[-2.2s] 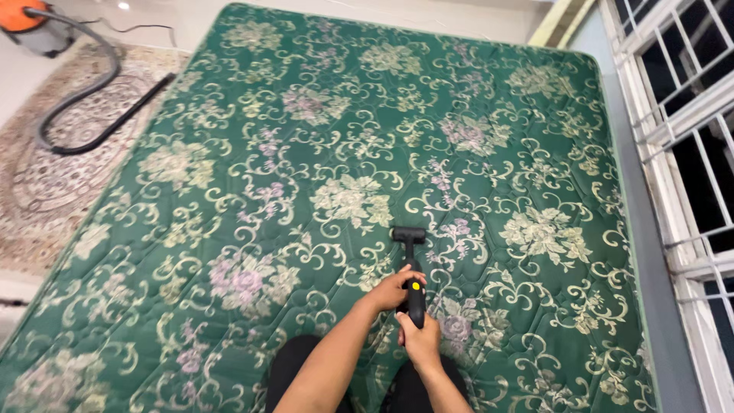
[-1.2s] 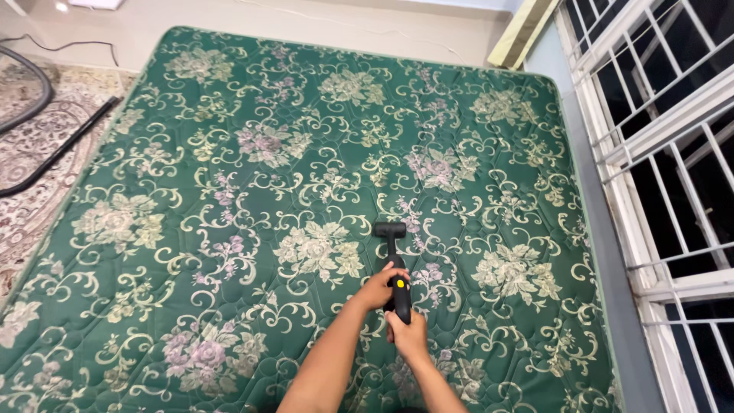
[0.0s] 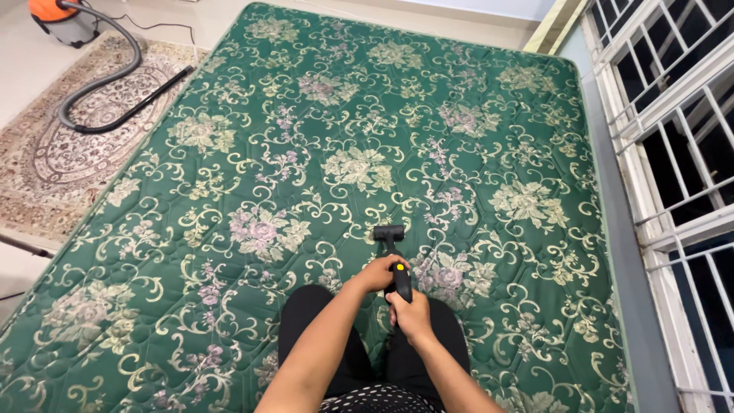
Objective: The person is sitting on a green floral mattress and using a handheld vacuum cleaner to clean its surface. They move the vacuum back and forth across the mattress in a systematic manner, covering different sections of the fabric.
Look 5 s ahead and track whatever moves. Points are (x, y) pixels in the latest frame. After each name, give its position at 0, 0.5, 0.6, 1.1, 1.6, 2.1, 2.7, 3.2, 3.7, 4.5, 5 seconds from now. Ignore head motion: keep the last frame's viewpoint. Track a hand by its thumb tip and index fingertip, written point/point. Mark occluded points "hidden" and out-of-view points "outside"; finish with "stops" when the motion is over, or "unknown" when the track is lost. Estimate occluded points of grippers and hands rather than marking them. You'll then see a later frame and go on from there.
black handheld vacuum cleaner: (397, 264) (398, 254) (398, 250) (397, 211) (393, 203) (381, 254) (370, 258) (360, 216) (351, 171) (332, 170) (319, 159)
left hand: (402, 275)/(408, 268) (401, 265)/(407, 257) (400, 264)/(406, 254) (401, 226)/(404, 217) (397, 217)/(402, 209) (382, 267)/(390, 258) (376, 269)/(380, 261) (368, 227)/(370, 220) (356, 183)/(360, 173) (340, 184)/(344, 175) (326, 172)/(332, 161)
right hand: (390, 293)/(394, 303) (392, 284)/(396, 293) (393, 278)/(396, 287) (395, 239)/(397, 245) (389, 227)/(391, 236) (379, 284)/(383, 294) (370, 290)/(375, 299) (359, 250)/(363, 256) (348, 202)/(351, 206) (329, 192)/(332, 198) (323, 181)/(327, 186)

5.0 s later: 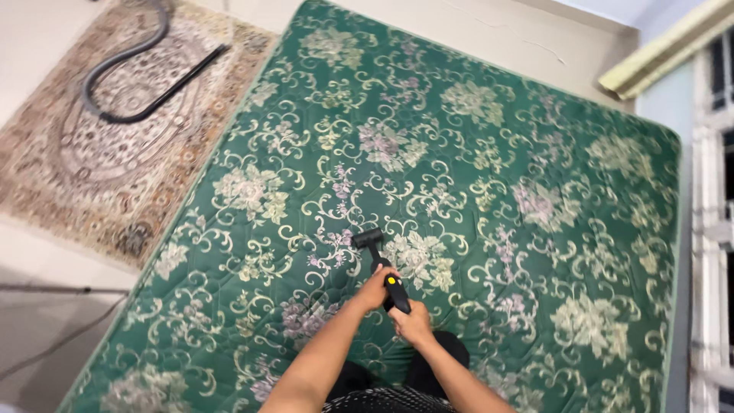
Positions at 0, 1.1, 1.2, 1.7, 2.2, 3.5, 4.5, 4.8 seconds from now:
black handheld vacuum cleaner: (387, 273) (411, 254) (406, 250) (371, 219) (348, 194) (416, 191) (346, 150) (329, 143)
left hand: (391, 284)/(400, 273) (416, 263)/(415, 250) (412, 259)/(413, 246) (379, 229)/(381, 217) (357, 206)/(357, 195) (426, 197)/(422, 190) (357, 156)/(354, 151) (342, 150)/(339, 143)
right hand: (392, 310)/(396, 316) (432, 284)/(438, 288) (426, 277)/(433, 282) (383, 248)/(388, 253) (354, 221)/(359, 226) (444, 216)/(449, 216) (368, 166)/(374, 170) (349, 159)/(355, 163)

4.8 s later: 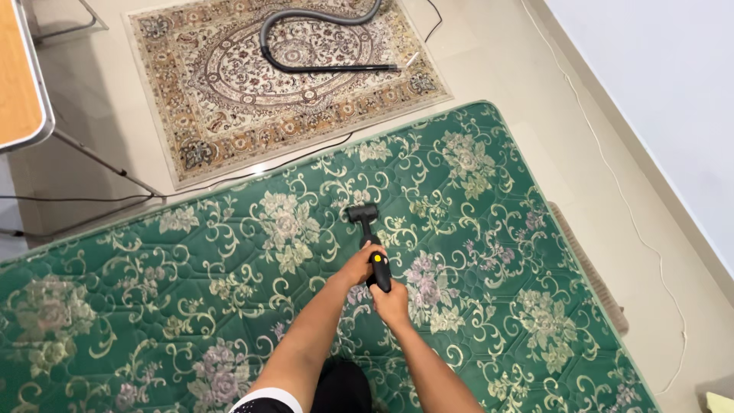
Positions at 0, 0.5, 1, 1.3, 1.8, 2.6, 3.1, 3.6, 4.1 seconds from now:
black handheld vacuum cleaner: (374, 250) (368, 259) (370, 266) (377, 256) (424, 296) (410, 262) (418, 289) (388, 246) (391, 219)
left hand: (381, 262)/(384, 255) (379, 269)/(378, 263) (375, 277)/(381, 266) (379, 265)/(387, 255) (433, 300)/(431, 294) (420, 266)/(415, 259) (427, 298)/(425, 284) (394, 254)/(393, 238) (399, 221)/(393, 215)
right hand: (373, 286)/(375, 293) (363, 297)/(364, 304) (366, 301)/(368, 309) (381, 292)/(385, 300) (443, 336)/(447, 341) (431, 296)/(436, 302) (441, 328)/(446, 334) (404, 280)/(410, 287) (417, 244)/(421, 244)

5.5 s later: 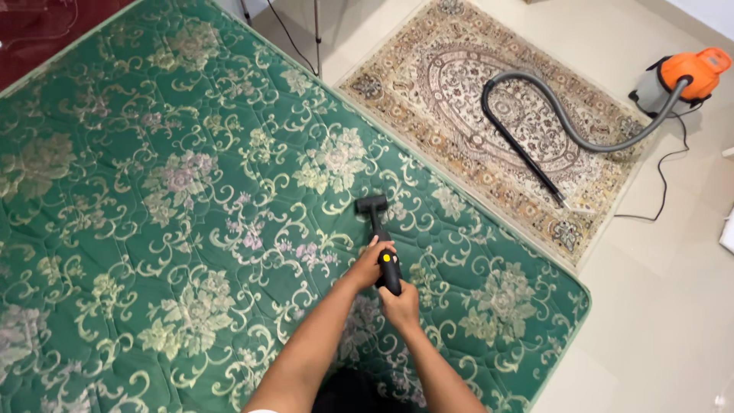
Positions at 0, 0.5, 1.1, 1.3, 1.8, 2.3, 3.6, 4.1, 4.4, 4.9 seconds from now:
black handheld vacuum cleaner: (383, 249) (379, 252) (367, 247) (371, 244) (406, 306) (441, 361) (365, 259) (419, 298) (458, 316) (444, 305)
left hand: (391, 259)/(392, 247) (384, 265)/(387, 255) (373, 258)/(378, 249) (381, 255)/(380, 248) (419, 313)/(416, 305) (453, 365)/(449, 356) (379, 262)/(376, 255) (432, 296)/(427, 290) (470, 313)/(465, 307) (453, 306)/(449, 297)
right hand: (382, 289)/(385, 297) (375, 293)/(376, 301) (367, 288)/(367, 296) (370, 285)/(373, 291) (421, 352)/(425, 356) (464, 407)/(469, 412) (388, 296)/(392, 297) (450, 330)/(457, 333) (494, 345)/(500, 348) (482, 337)/(487, 338)

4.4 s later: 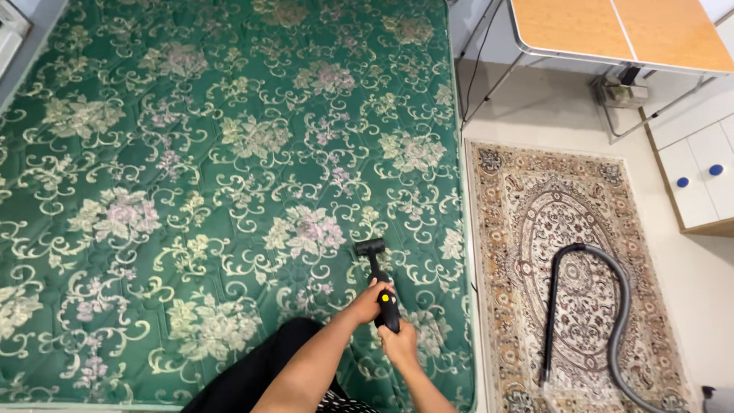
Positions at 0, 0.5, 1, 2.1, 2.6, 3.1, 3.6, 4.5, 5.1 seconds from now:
black handheld vacuum cleaner: (382, 288) (382, 272) (380, 235) (406, 315) (413, 379) outside outside (460, 305) (463, 238)
left hand: (391, 299)/(393, 292) (386, 286)/(390, 277) (382, 248)/(388, 239) (411, 326)/(415, 318) (423, 385)/(423, 379) outside outside (468, 312)/(467, 308) (467, 249)/(469, 243)
right hand: (382, 329)/(384, 335) (381, 312)/(383, 318) (377, 265)/(380, 271) (407, 358)/(410, 364) outside outside outside (466, 344)/(469, 350) (472, 271)/(475, 276)

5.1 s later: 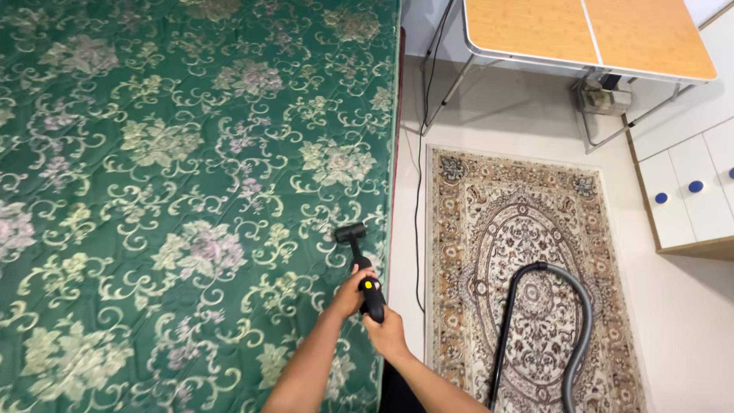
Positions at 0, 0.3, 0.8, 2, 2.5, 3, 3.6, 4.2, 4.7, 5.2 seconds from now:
black handheld vacuum cleaner: (365, 274) (372, 244) (367, 245) (376, 307) (368, 345) (353, 393) (349, 387) (367, 312) (382, 269) (380, 243)
left hand: (372, 286)/(375, 279) (380, 252)/(380, 247) (378, 254)/(376, 251) (387, 315)/(384, 312) (379, 354)/(377, 349) (357, 403)/(363, 394) (355, 396)/(359, 383) (375, 319)/(374, 313) (389, 280)/(390, 272) (388, 255)/(387, 246)
right hand: (365, 315)/(369, 320) (373, 278)/(376, 284) (366, 284)/(372, 288) (372, 351)/(377, 355) (368, 392)/(373, 398) outside outside (368, 354)/(372, 361) (388, 306)/(391, 312) (385, 277)/(389, 283)

